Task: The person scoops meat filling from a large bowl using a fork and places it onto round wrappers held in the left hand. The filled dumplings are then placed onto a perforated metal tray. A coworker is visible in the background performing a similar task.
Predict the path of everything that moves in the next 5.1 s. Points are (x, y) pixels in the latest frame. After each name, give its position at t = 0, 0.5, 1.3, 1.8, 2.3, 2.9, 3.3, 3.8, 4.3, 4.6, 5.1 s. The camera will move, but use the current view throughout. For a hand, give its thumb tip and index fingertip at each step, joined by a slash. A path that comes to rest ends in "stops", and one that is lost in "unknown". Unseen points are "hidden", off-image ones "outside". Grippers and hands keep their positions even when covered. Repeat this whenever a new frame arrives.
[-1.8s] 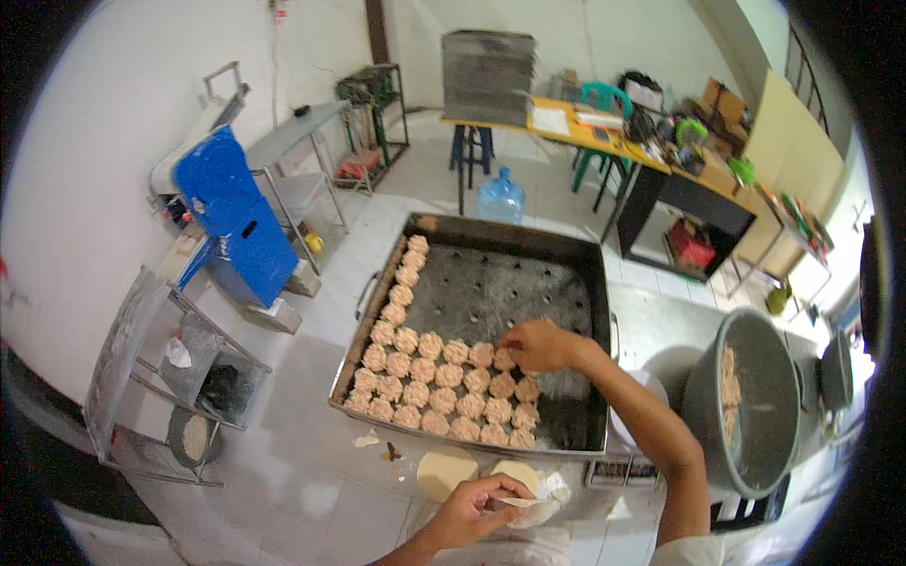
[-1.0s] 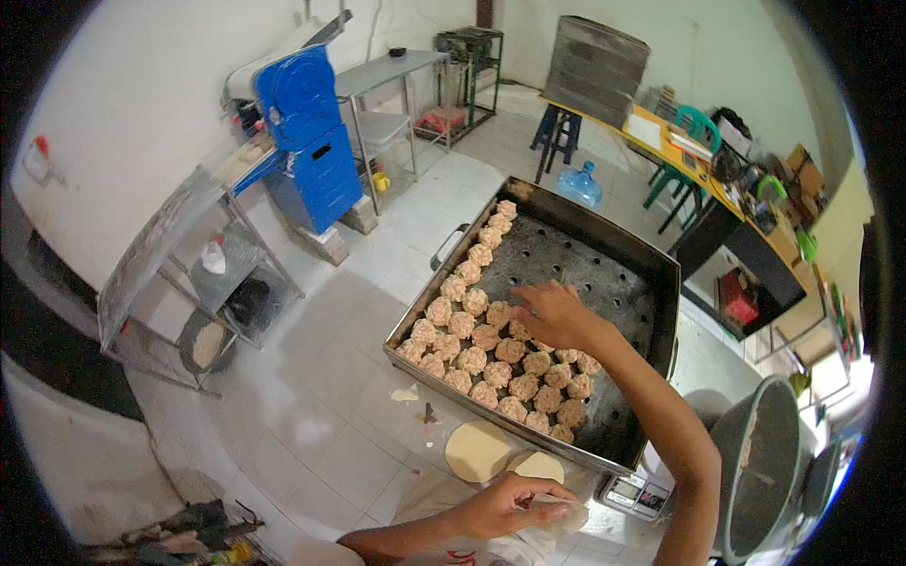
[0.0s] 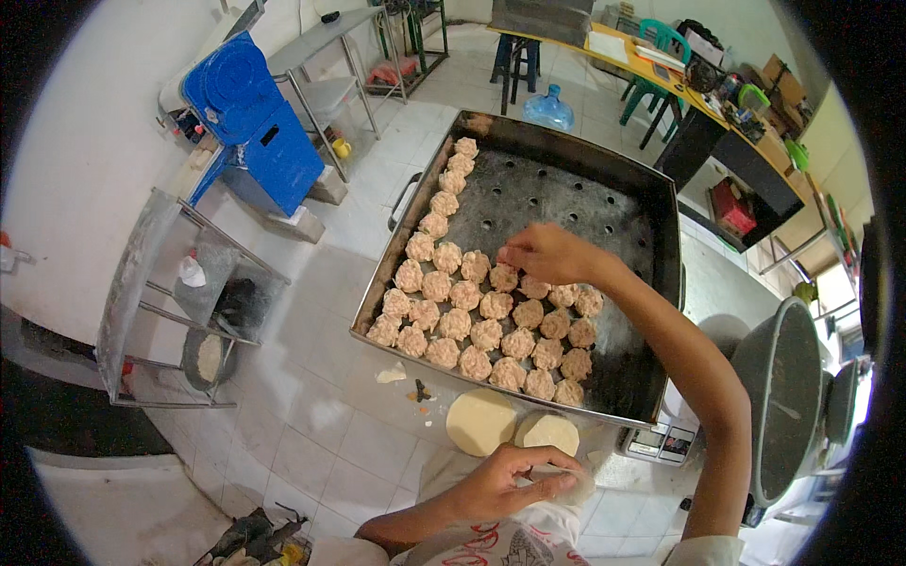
round dumpling wrapper: (569, 484) (569, 485) (565, 491) (558, 488) (557, 493) (560, 492) (551, 487) (558, 484) (556, 491) (541, 492) (534, 494)
left hand: (568, 485)/(578, 474) (565, 484)/(574, 473) (561, 489)/(572, 478) (552, 488)/(562, 476) (553, 491)/(564, 482) (554, 491)/(566, 478) (545, 485)/(557, 473) (555, 484)/(565, 473) (551, 492)/(563, 480) (541, 493)/(553, 478) (536, 493)/(546, 480)
right hand: (501, 255)/(520, 265) (523, 254)/(546, 265) (513, 292)/(503, 268) (524, 285)/(521, 269) (509, 302)/(498, 290) (499, 274)/(484, 249) (493, 268)/(473, 253) (495, 284)/(494, 265) (487, 296)/(492, 287) (503, 258)/(501, 251) (480, 266)/(478, 259)

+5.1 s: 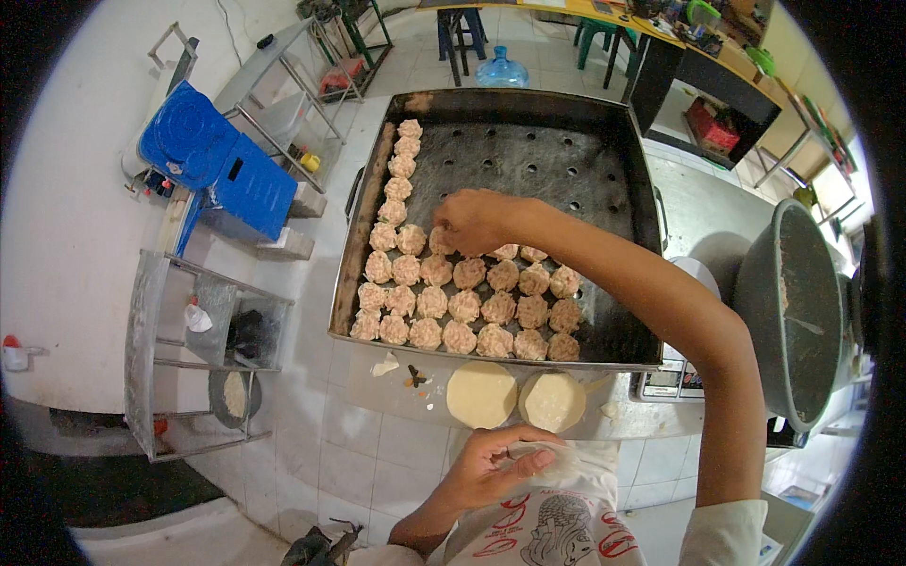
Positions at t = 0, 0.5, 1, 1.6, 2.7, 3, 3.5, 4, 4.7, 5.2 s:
round dumpling wrapper: (546, 460) (568, 464) (560, 459) (641, 438) (751, 404) (752, 400) (722, 357) (674, 373) (640, 416) (634, 416)
metal fork: (806, 325) (806, 325) (806, 325) hidden (782, 260) (781, 263) (840, 314) (741, 352) (702, 416) (694, 417)
left hand: (548, 459)/(557, 443) (560, 460)/(569, 446) (549, 453)/(563, 434) (626, 429)/(640, 405) (757, 405)/(748, 404) (759, 399)/(749, 400) (715, 350)/(720, 331) (638, 347)/(673, 331) (671, 455)/(668, 408) (661, 452)/(663, 413)
right hand: (449, 240)/(449, 234) (477, 229)/(492, 226) (465, 232)/(475, 231) (800, 278)/(805, 282) (787, 257)/(792, 261) (777, 263)/(788, 267) (834, 319)/(839, 346) (762, 357)/(780, 367) (721, 429)/(736, 406) (712, 436)/(735, 418)

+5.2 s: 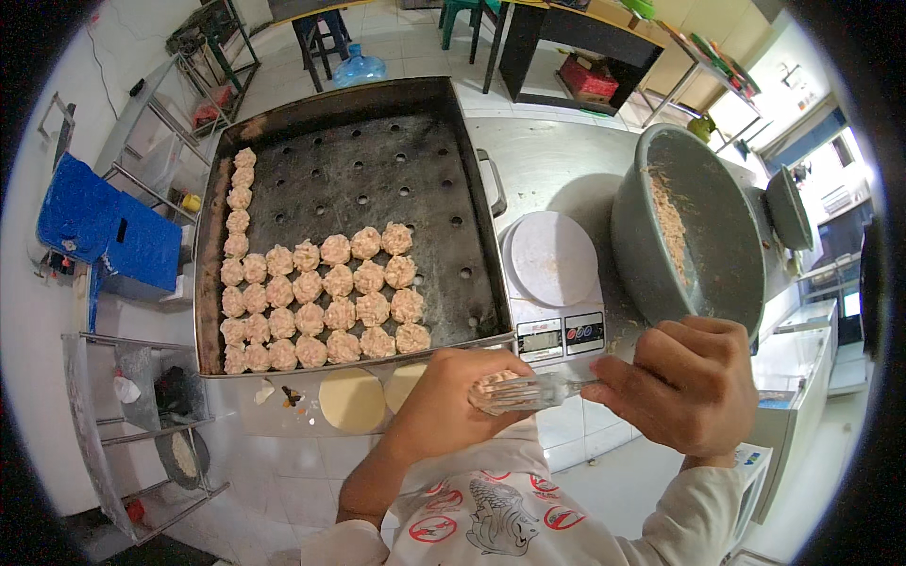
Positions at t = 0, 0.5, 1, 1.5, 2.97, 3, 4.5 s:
round dumpling wrapper: (497, 392) (495, 372) (509, 385) (532, 385) (524, 371) (531, 369) (283, 243)
metal fork: (541, 389) (540, 335) (542, 376) (593, 391) hidden hidden hidden
left hand: (541, 422)/(530, 382) (539, 380)/(508, 374) (534, 391)/(512, 378) (549, 404)/(529, 375) (554, 390)/(536, 363) (555, 391)/(536, 364) (302, 427)/(296, 422)
right hand: (586, 400)/(608, 377) (604, 364)/(634, 358) (594, 391)/(623, 387) (631, 379)/(639, 414) (690, 239)/(703, 236) (690, 242)/(699, 236) (277, 189)/(269, 173)

